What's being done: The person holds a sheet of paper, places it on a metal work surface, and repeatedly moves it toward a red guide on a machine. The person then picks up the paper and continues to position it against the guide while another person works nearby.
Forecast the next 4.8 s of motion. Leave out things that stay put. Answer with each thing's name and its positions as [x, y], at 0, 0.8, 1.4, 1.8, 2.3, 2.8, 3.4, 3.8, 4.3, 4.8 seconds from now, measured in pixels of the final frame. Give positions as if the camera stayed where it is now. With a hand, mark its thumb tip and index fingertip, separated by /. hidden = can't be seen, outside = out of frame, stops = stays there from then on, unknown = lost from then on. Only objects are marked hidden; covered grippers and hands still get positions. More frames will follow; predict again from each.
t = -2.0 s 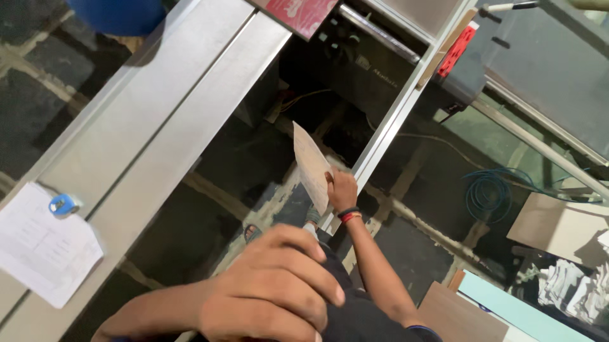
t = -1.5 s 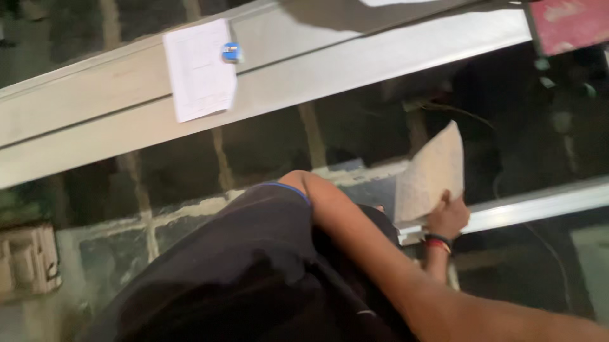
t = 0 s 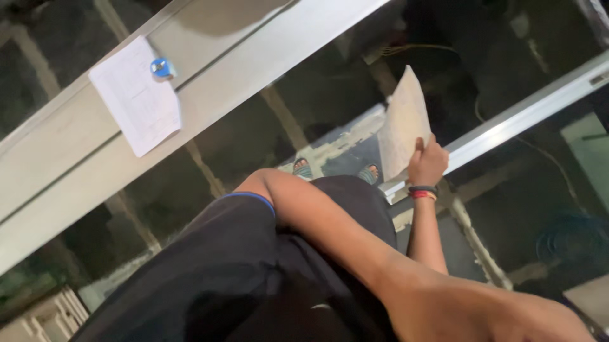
left hand: outside [333, 201]/[333, 196] [320, 168]/[320, 161] [294, 155]/[290, 149] [271, 173]/[265, 189] [275, 134]/[275, 149] [272, 159]/[263, 181] [278, 153]/[273, 148] [268, 166]/[265, 170] [275, 161]/[269, 167]
right hand: [418, 141]/[426, 137] [420, 142]/[427, 132] [414, 136]/[419, 134] [414, 138]/[421, 126] [415, 138]/[419, 126] [415, 136]/[422, 128] [413, 134]/[416, 144] [413, 134]/[419, 123] stops

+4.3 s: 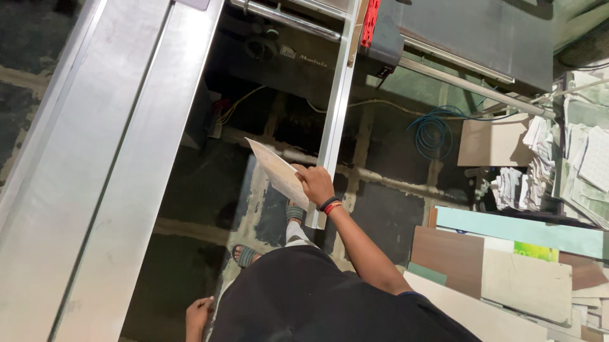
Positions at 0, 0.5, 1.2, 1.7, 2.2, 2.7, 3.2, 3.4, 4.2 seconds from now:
left hand: [217, 287]/[217, 292] [219, 278]/[219, 286] [218, 274]/[220, 284] [217, 273]/[218, 279] [217, 273]/[217, 279] [217, 274]/[217, 278] [217, 273]/[217, 276] [217, 272]/[217, 276] [177, 254]/[171, 245]

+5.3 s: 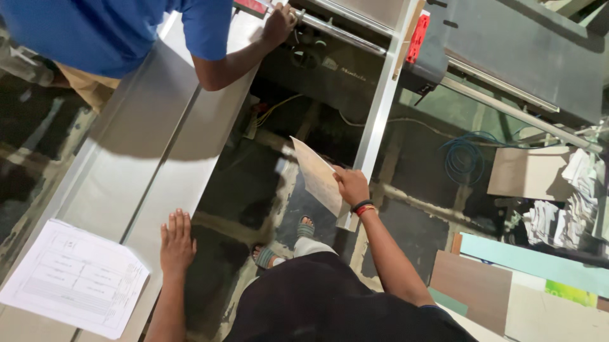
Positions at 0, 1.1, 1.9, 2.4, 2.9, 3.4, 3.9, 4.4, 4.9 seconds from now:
white printed label sheet: [318, 176] [319, 162] [443, 106] [458, 67] [439, 55] [438, 64] [440, 62] [441, 61] [444, 66]
left hand: [195, 234]/[186, 206] [214, 219]/[197, 196] [356, 159]/[347, 161] [402, 96]/[385, 85] [406, 64]/[388, 58] [397, 49]/[391, 39] [382, 50]/[392, 32] [363, 50]/[363, 29] [388, 54]/[377, 56]
right hand: [333, 173]/[329, 165] [339, 172]/[336, 166] [477, 107]/[465, 106] [496, 53]/[483, 55] [469, 34]/[461, 41] [465, 46]/[458, 53] [466, 44]/[460, 49] [469, 42]/[462, 50] [471, 50]/[465, 57]

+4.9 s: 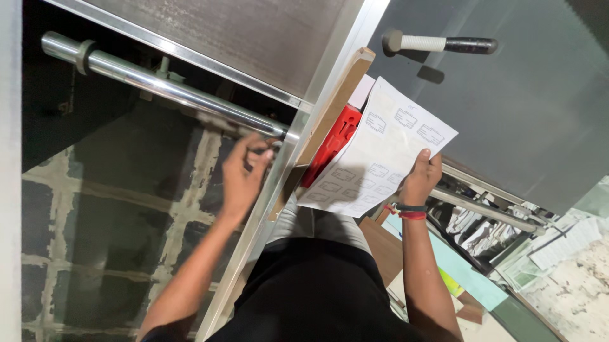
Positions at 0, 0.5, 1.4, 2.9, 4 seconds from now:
white printed label sheet: [379, 152] [377, 166] [373, 170] [183, 156] [251, 175]
left hand: [268, 156]/[259, 137] [290, 202]/[257, 171] [284, 197]/[265, 176] [178, 214]/[186, 182] [268, 213]/[257, 194]
right hand: [426, 150]/[420, 140] [427, 169]/[424, 155] [419, 177]/[415, 166] [361, 183]/[350, 178] [340, 182]/[337, 176]

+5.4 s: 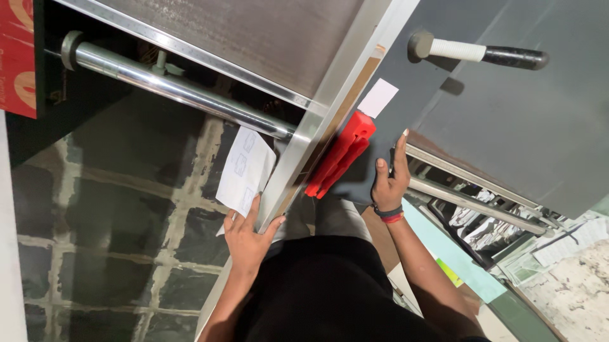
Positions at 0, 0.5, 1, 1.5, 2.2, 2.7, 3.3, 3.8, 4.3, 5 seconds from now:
white printed label sheet: [245, 172] [248, 170] [248, 171] [244, 167] [219, 179] [209, 176] [251, 172] [259, 166] [247, 169] [244, 157]
left hand: [284, 219]/[256, 197] [284, 214]/[258, 192] [284, 216]/[259, 195] [274, 216]/[257, 193] [213, 227]/[176, 198] [203, 221]/[166, 195] [243, 206]/[252, 179] [250, 197]/[261, 172] [239, 187]/[249, 161] [240, 187]/[246, 171]
right hand: [380, 158]/[402, 135] [382, 158]/[403, 135] [381, 152]/[401, 128] [387, 151]/[408, 126] [387, 142]/[408, 116] [386, 140]/[405, 116] [385, 144]/[406, 119] [380, 138]/[402, 114] [381, 137]/[404, 111] [391, 183]/[381, 177]

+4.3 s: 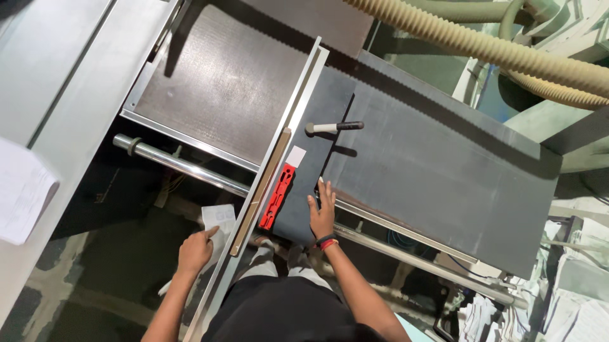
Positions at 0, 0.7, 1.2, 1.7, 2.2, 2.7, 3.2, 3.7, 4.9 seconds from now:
white printed label sheet: [217, 226] [216, 221] [203, 218] [206, 211] [214, 215] [215, 217] [205, 219] [209, 219] [271, 281]
left hand: [209, 240]/[219, 221] [210, 244]/[217, 232] [198, 240]/[205, 230] [203, 233]/[209, 223] [209, 237]/[216, 228] [210, 239]/[216, 229] [201, 241]/[206, 231] [203, 243]/[210, 233] [230, 274]/[244, 276]
right hand: [308, 194]/[320, 177] [336, 246]/[330, 245] [332, 254]/[325, 257] [328, 254]/[323, 255] [339, 248]/[329, 248] [340, 246]/[331, 249] [352, 227]/[338, 227] [342, 219]/[331, 220] [298, 260]/[292, 264]

